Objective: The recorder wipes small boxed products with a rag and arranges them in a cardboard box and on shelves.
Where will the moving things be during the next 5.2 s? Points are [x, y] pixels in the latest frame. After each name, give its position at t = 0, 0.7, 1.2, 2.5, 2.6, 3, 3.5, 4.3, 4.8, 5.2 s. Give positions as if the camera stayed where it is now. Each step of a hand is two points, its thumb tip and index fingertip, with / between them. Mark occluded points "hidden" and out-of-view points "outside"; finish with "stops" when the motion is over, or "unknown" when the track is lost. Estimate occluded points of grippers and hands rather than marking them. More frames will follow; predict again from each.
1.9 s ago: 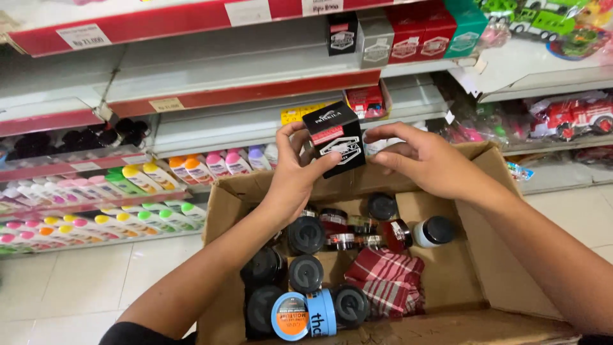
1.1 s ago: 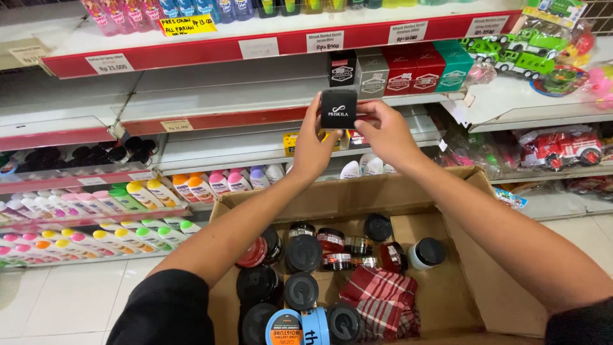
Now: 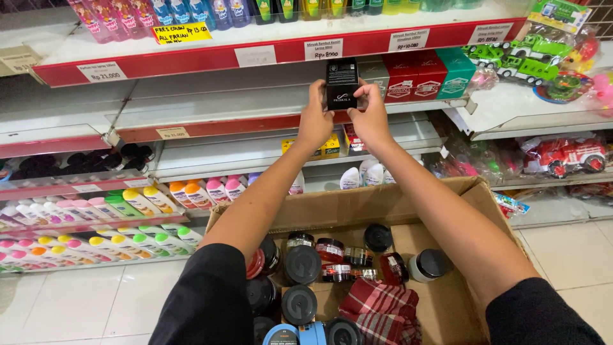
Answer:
left hand: [329, 112]/[321, 81] [335, 93]/[326, 77] [335, 99]/[329, 78] [332, 106]/[332, 86] [332, 108]/[332, 86] [331, 109]/[330, 86] [333, 108]/[331, 85] [334, 103]/[329, 83] [334, 103]/[331, 84] unknown
right hand: [349, 111]/[356, 96] [356, 104]/[357, 79] [352, 109]/[347, 94] [343, 117]/[342, 92] [342, 116]/[343, 91] [341, 116]/[343, 93] [335, 121]/[344, 90] [334, 112]/[341, 96] [338, 119]/[338, 96] [360, 147]/[361, 142]

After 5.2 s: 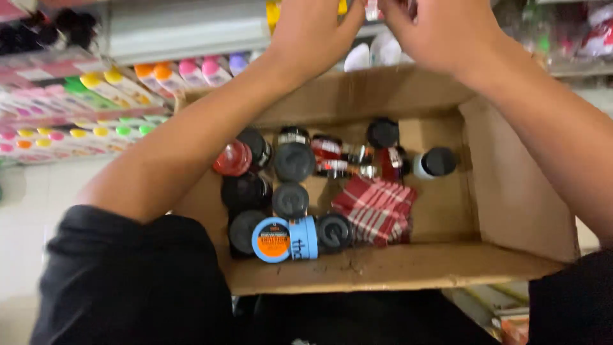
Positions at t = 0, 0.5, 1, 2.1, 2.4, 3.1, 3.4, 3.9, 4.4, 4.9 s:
black Casablanca product box: hidden hidden [330, 225] [330, 225] [330, 225] [330, 225] [330, 225] [329, 229] [332, 224] [353, 163]
blue tub with orange label: [304, 238] [304, 238] [304, 238] [350, 141] [350, 135] [348, 133] [348, 133] [348, 133] [348, 133] hidden
blue tub with orange label: [273, 240] [273, 240] [273, 240] [286, 233] [299, 211] [333, 155] [328, 155] [329, 162] stops
jar with dark G lid: [333, 232] [336, 232] [344, 188] hidden hidden hidden hidden hidden hidden hidden
jar with dark G lid: [290, 200] [290, 200] [290, 200] [290, 200] [290, 200] [314, 189] hidden hidden hidden hidden
right hand: [382, 12]/[384, 3] [359, 245]/[331, 211] [357, 214]/[353, 181] [354, 159]/[361, 122] [350, 156]/[359, 129] [352, 225]/[361, 208] [344, 246]/[338, 207] [353, 239]/[338, 208] [356, 238]/[333, 203] [378, 161]/[348, 129]

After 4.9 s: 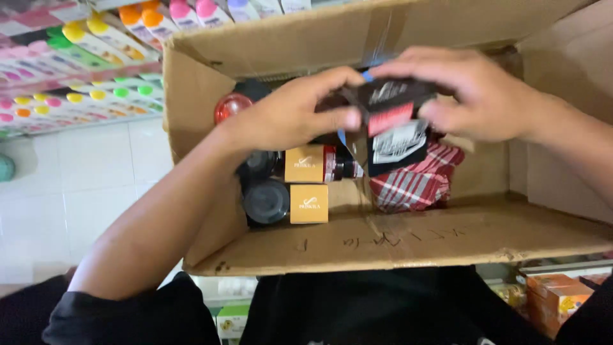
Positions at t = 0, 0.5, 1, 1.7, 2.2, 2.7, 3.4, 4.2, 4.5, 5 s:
black Casablanca product box: [388, 127] [423, 40] [398, 36] [379, 42] [408, 80] [372, 47] [387, 51] [377, 43] [396, 97] [382, 51]
red plaid rag: [417, 179] [417, 179] [408, 194] outside outside outside [445, 50] [426, 82] [467, 108] [468, 26]
left hand: [357, 121]/[361, 97] outside outside [371, 10]/outside [420, 47]/[410, 15] outside [405, 10]/[395, 1] outside [408, 29]/[440, 30] outside
right hand: [420, 122]/[380, 80] outside [400, 192]/[391, 135] [432, 77]/[453, 62] [499, 8]/[510, 5] [405, 121]/[420, 33] [423, 44]/outside outside outside [451, 58]/outside

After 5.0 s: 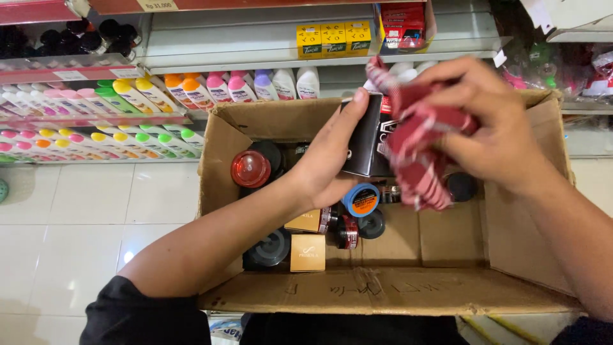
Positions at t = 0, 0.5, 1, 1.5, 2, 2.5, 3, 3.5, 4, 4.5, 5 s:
black Casablanca product box: [370, 136] [359, 132] [348, 127] [374, 140] [359, 130] [351, 132] [365, 136] [360, 136] [348, 125] [372, 140] [372, 142]
red plaid rag: [420, 134] [416, 143] [389, 127] [425, 100] [411, 120] [383, 146] [420, 116] [407, 131] [390, 127] [439, 108] [434, 118]
left hand: [359, 95]/[384, 98] [356, 91]/[369, 94] [351, 87]/[370, 98] [362, 101]/[380, 110] [350, 90]/[368, 98] [353, 89]/[373, 95] [344, 94]/[373, 102] [348, 100]/[366, 96] [349, 101]/[359, 88] [380, 117]/[376, 95] [363, 109]/[373, 94]
right hand: [415, 147]/[414, 112] [422, 139]/[402, 119] [382, 166]/[366, 128] [388, 136]/[394, 104] [382, 148]/[390, 112] [374, 161]/[380, 138] [404, 118]/[411, 94] [397, 130]/[401, 107] [368, 176]/[385, 125] [415, 121]/[433, 79] [412, 123]/[445, 78]

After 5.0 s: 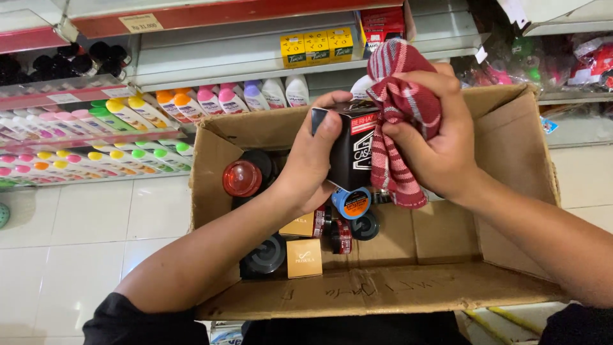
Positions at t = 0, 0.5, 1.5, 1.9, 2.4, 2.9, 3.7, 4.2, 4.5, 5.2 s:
black Casablanca product box: [348, 144] [346, 140] [345, 144] [338, 141] [350, 136] [363, 146] [352, 143] [338, 138] [350, 144] [343, 121]
red plaid rag: [402, 117] [406, 124] [397, 129] [381, 136] [403, 123] [416, 131] [413, 120] [383, 155] [406, 127] [398, 136]
left hand: [334, 113]/[346, 98] [321, 107]/[347, 109] [321, 102]/[356, 94] [315, 101]/[347, 111] [310, 98]/[349, 107] [337, 113]/[351, 98] [325, 107]/[361, 96] [329, 105]/[360, 100] [337, 112]/[357, 102] [331, 104]/[323, 66]
right hand: [383, 123]/[407, 78] [392, 129]/[411, 89] [383, 137]/[367, 126] [358, 178]/[357, 145] [369, 146]/[378, 119] [389, 145]/[403, 120] [388, 126]/[391, 110] [371, 161]/[371, 148] [384, 137]/[381, 117] [370, 150]/[372, 130]

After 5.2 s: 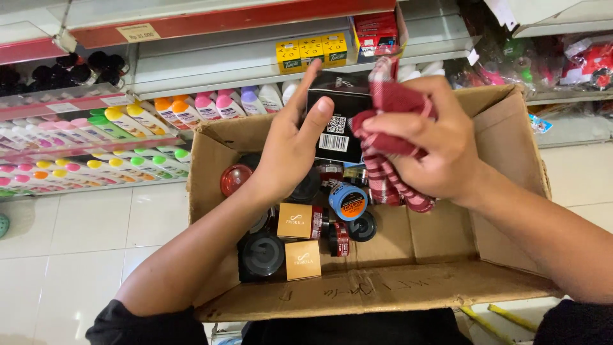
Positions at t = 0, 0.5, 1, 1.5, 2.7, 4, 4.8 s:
black Casablanca product box: [339, 119] [351, 124] [337, 133] [339, 139] [332, 136] [323, 100] [321, 106]
red plaid rag: [393, 132] [407, 114] [396, 132] [383, 146] [383, 146] [366, 133] [363, 128]
left hand: [326, 102]/[319, 66] [322, 103]/[346, 105] [309, 100]/[346, 103] [321, 103]/[356, 102] [310, 95]/[357, 98] [306, 92]/[360, 101] [315, 96]/[351, 101]
right hand: [365, 147]/[366, 127] [376, 133]/[380, 116] [373, 144]/[384, 120] [371, 159]/[371, 141] [368, 155]/[372, 134] [354, 153]/[347, 136] [357, 152]/[332, 139]

